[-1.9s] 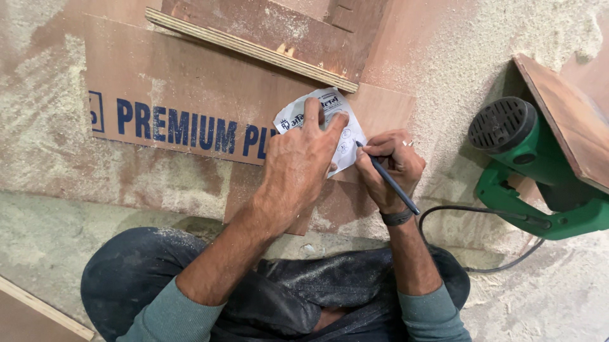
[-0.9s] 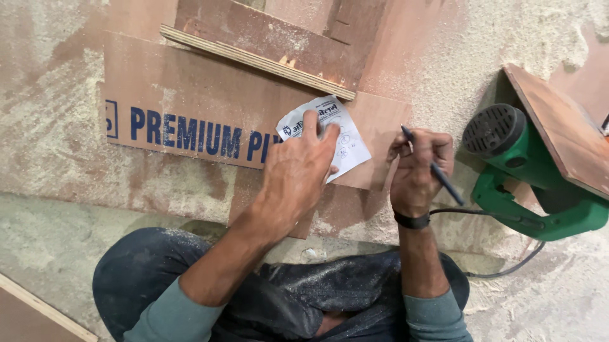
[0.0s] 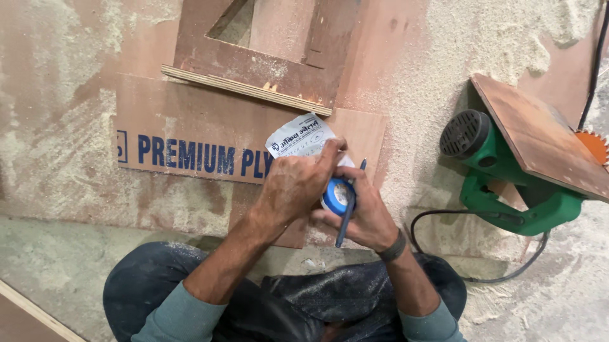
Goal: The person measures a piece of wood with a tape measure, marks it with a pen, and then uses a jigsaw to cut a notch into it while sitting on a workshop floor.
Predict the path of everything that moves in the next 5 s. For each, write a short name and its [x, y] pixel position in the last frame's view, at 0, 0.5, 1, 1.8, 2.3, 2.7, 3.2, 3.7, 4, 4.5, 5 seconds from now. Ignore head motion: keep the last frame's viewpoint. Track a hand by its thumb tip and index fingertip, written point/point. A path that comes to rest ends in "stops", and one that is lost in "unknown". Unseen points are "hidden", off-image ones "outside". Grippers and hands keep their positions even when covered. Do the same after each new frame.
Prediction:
blue pen: [350, 205] [387, 175] [397, 169] [397, 168] [393, 168] [391, 168] stops
blue and white tape measure: [338, 196] [384, 171] [398, 167] [398, 167] [394, 165] [391, 166] stops
left hand: [341, 168]/[337, 142] [235, 89]/[223, 94] [302, 153]/[287, 151] [308, 147]/[302, 147] [310, 150]/[301, 149] [310, 151]/[301, 150] [313, 151]/[301, 151] [336, 158]/[331, 152] stops
right hand: [325, 207]/[336, 174] [371, 161]/[374, 159] [372, 161]/[379, 159] [375, 158]/[382, 156] [372, 158]/[380, 158] [371, 160]/[378, 159] [370, 159]/[379, 160] [366, 160]/[377, 161] stops

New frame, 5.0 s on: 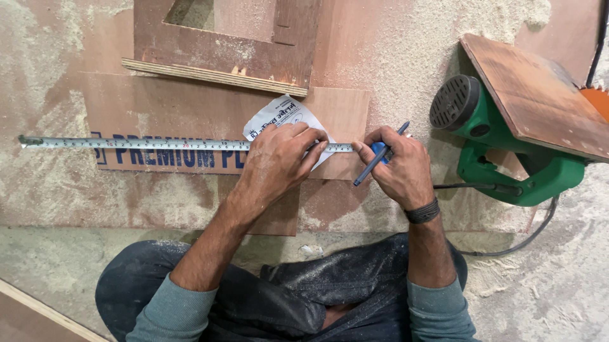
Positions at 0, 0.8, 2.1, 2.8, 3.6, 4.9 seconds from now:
blue pen: [382, 154] [381, 154] [382, 154] [380, 155] [380, 154] [370, 191]
blue and white tape measure: [380, 152] [379, 152] [380, 152] [378, 153] [378, 153] [350, 190]
left hand: [323, 146]/[321, 141] [323, 150]/[319, 142] [327, 152]/[321, 144] [328, 150]/[321, 146] [324, 152]/[323, 144] [332, 181]/[323, 178]
right hand: [354, 146]/[368, 146] [354, 146]/[368, 145] [355, 146]/[369, 145] [353, 147]/[367, 147] [354, 147]/[367, 146] [348, 172]/[352, 166]

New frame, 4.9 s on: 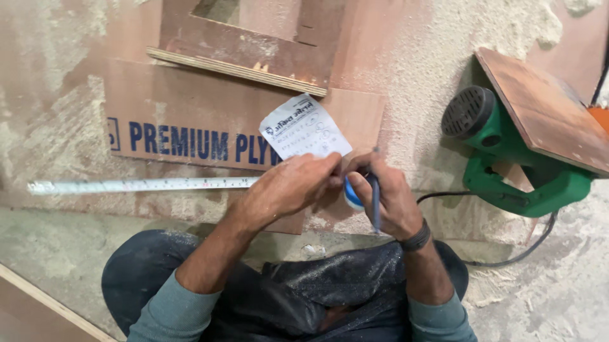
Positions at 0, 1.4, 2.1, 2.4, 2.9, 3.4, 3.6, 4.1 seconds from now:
blue pen: [375, 192] [374, 176] [374, 177] [373, 176] [370, 177] [389, 173] [377, 189] [392, 168]
blue and white tape measure: [355, 191] [329, 179] [326, 185] [327, 185] [326, 186] [326, 187] [334, 189] [383, 153]
left hand: [338, 180]/[328, 178] [310, 167]/[307, 164] [311, 172]/[306, 171] [311, 172]/[306, 171] [310, 172]/[305, 172] [311, 173]/[305, 172] [312, 175]/[309, 173] [306, 138]/[290, 135]
right hand: [355, 172]/[357, 168] [353, 154]/[355, 153] [351, 156]/[356, 153] [348, 156]/[353, 154] [347, 158]/[352, 154] [358, 153]/[363, 150] [361, 159]/[355, 157] [363, 147]/[369, 139]

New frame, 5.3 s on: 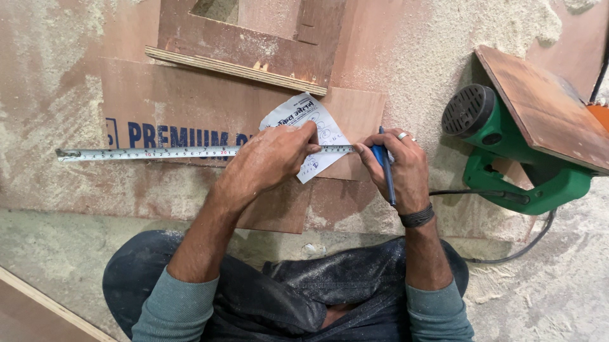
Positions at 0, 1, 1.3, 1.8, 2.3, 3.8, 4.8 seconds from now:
left hand: [321, 145]/[305, 144] [329, 149]/[327, 140] [328, 147]/[327, 141] [331, 145]/[326, 140] [331, 146]/[326, 141] [334, 146]/[330, 139] [328, 148]/[328, 137]

